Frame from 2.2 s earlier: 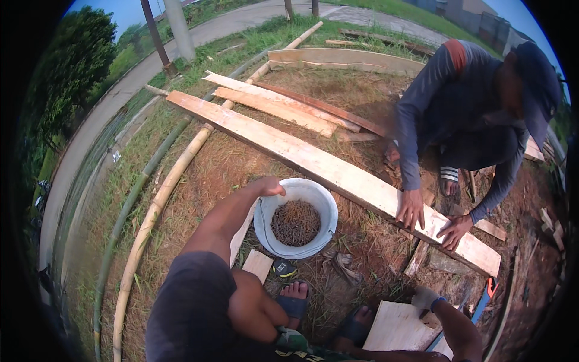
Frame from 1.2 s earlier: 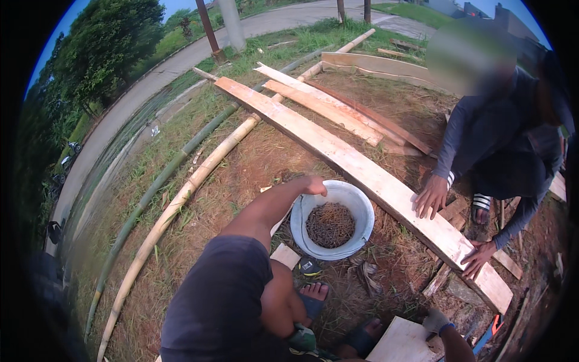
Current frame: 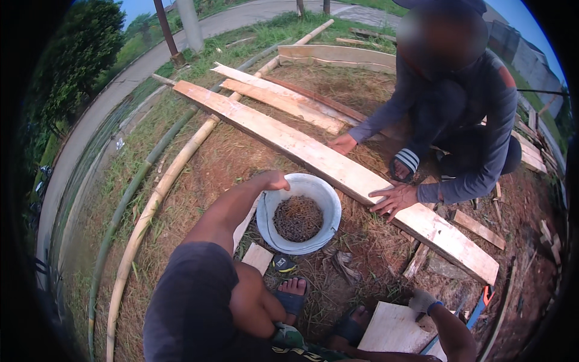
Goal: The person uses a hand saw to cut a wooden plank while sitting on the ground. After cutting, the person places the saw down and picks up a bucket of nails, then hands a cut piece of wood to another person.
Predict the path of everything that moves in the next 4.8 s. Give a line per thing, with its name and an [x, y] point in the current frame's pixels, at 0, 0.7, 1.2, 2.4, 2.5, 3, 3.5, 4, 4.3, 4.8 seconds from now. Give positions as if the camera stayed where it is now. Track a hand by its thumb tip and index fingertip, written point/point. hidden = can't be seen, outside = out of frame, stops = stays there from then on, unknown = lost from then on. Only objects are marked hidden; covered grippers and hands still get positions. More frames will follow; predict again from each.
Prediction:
white plastic bucket of nails: [299, 214] [301, 213] [302, 212] [301, 213] [304, 213] [296, 212] [287, 209] stops
left hand: [289, 190]/[282, 184] [291, 190]/[284, 184] [291, 190]/[284, 183] [292, 190]/[286, 183] [292, 190]/[287, 182] [286, 187]/[285, 183] [279, 184]/[282, 180] stops

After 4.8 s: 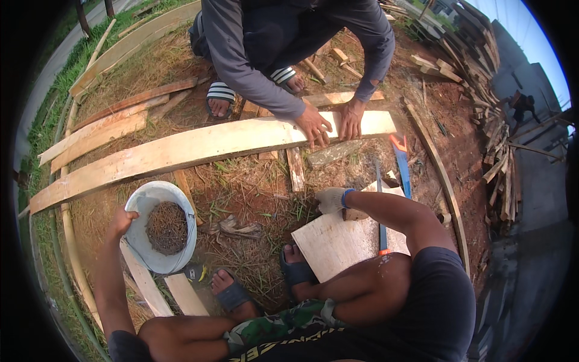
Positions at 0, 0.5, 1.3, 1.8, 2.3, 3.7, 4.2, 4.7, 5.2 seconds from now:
white plastic bucket of nails: [160, 227] [160, 228] [156, 233] stops
left hand: [136, 216]/[137, 209] [136, 216]/[137, 209] [134, 219]/[134, 211] [130, 219]/[131, 209] [103, 206]/[119, 210] [128, 193]/[134, 198] stops
right hand: [322, 208]/[318, 205] [321, 209]/[317, 204] [261, 151]/[248, 118] [261, 148]/[251, 121] [262, 145]/[251, 119] [261, 146]/[254, 118] [258, 148]/[251, 120] stops

